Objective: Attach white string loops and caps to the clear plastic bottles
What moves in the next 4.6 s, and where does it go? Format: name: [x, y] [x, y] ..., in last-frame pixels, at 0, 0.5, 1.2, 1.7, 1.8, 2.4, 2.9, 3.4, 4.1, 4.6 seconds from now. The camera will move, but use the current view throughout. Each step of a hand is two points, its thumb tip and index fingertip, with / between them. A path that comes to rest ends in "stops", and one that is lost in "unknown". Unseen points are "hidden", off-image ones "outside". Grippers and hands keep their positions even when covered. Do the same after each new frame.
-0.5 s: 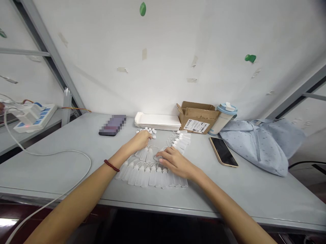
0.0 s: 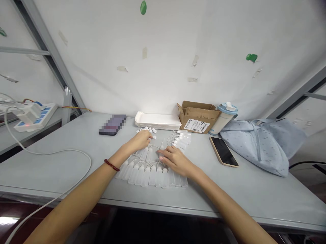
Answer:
clear plastic bottle with string loop: [160, 152] [164, 150] [171, 147] stops
small white cap: [154, 137] [153, 136] [159, 136] [162, 138] [162, 138] [162, 141] [166, 141] stops
left hand: [149, 139]/[153, 140] [154, 139]/[153, 141] [163, 135]/[162, 139] [163, 138]/[166, 138] [163, 139]/[166, 138] [165, 141]/[161, 146] [169, 140]/[167, 142] [169, 144]/[169, 146] [169, 139]/[162, 148] [170, 144]/[169, 145]
right hand: [161, 157]/[157, 153] [163, 155]/[160, 153] [169, 149]/[166, 147] [170, 146]/[171, 147] [171, 146]/[172, 146] [174, 142]/[174, 145] [177, 139]/[176, 143] [177, 139]/[177, 143] [172, 143]/[173, 145] [174, 141]/[173, 148]

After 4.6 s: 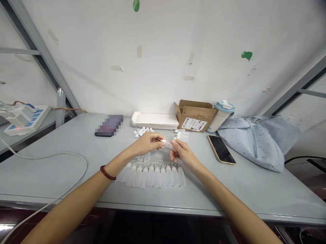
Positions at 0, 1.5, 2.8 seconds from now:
clear plastic bottle with string loop: [169, 144] [170, 146] [176, 149]
small white cap: [164, 142] [165, 145] [170, 148]
left hand: [167, 144]/[166, 145] [167, 147]/[165, 150] [149, 136]/[154, 137]
right hand: [171, 140]/[171, 148] [171, 141]/[173, 151] [179, 152]/[176, 149]

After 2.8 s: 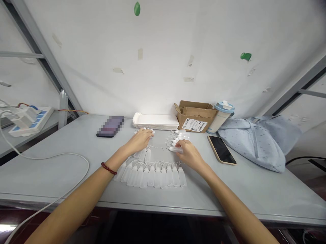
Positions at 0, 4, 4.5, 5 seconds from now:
right hand: [179, 152]/[176, 149] [174, 146]/[175, 149] [174, 147]/[175, 149] [160, 150]/[157, 149]

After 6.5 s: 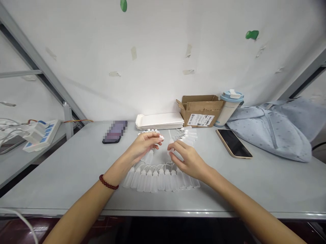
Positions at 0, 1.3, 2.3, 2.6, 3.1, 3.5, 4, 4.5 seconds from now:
clear plastic bottle with string loop: [172, 151] [175, 150] [176, 150] [175, 150] [172, 145] [172, 144] [170, 145] [173, 148]
small white cap: [161, 138] [168, 149] [169, 149] [169, 148] [166, 144] [166, 144] stops
left hand: [163, 139]/[164, 139] [170, 147]/[166, 156] [172, 150]/[169, 152] [171, 147]/[168, 158] [168, 144]/[166, 151] [168, 143]/[167, 152] [167, 142]/[160, 153] [169, 147]/[166, 150]
right hand: [172, 153]/[167, 152] [177, 146]/[176, 149] [176, 145]/[175, 147] [175, 143]/[174, 146] [174, 140]/[173, 144] [174, 139]/[175, 146] [172, 144]/[171, 147] [173, 144]/[178, 151]

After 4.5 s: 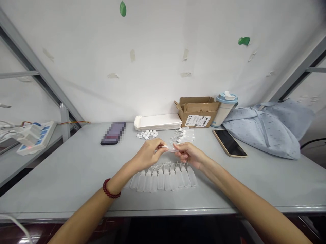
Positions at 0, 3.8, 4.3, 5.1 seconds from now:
clear plastic bottle with string loop: [172, 148] [184, 140] [183, 141] [178, 139]
small white cap: [166, 147] [175, 138] stops
right hand: [172, 144]/[176, 151] [182, 141]/[179, 137] [182, 140]/[178, 136] [191, 171]/[205, 175]

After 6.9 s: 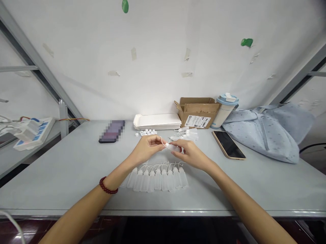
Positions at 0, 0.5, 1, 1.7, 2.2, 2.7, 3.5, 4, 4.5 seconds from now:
left hand: [166, 146]/[166, 145] [167, 145]/[166, 144] [168, 145]/[166, 142] [169, 146]/[171, 147] [168, 143]/[165, 151] [168, 146]/[167, 150] [166, 147]/[166, 149] [168, 145]/[165, 155] [167, 143]/[163, 156]
right hand: [173, 152]/[168, 147] [173, 144]/[172, 145] [174, 140]/[172, 147] [174, 139]/[173, 147] [173, 143]/[172, 141] [174, 140]/[175, 145] [174, 140]/[180, 151] [175, 140]/[174, 145] [173, 144]/[171, 145]

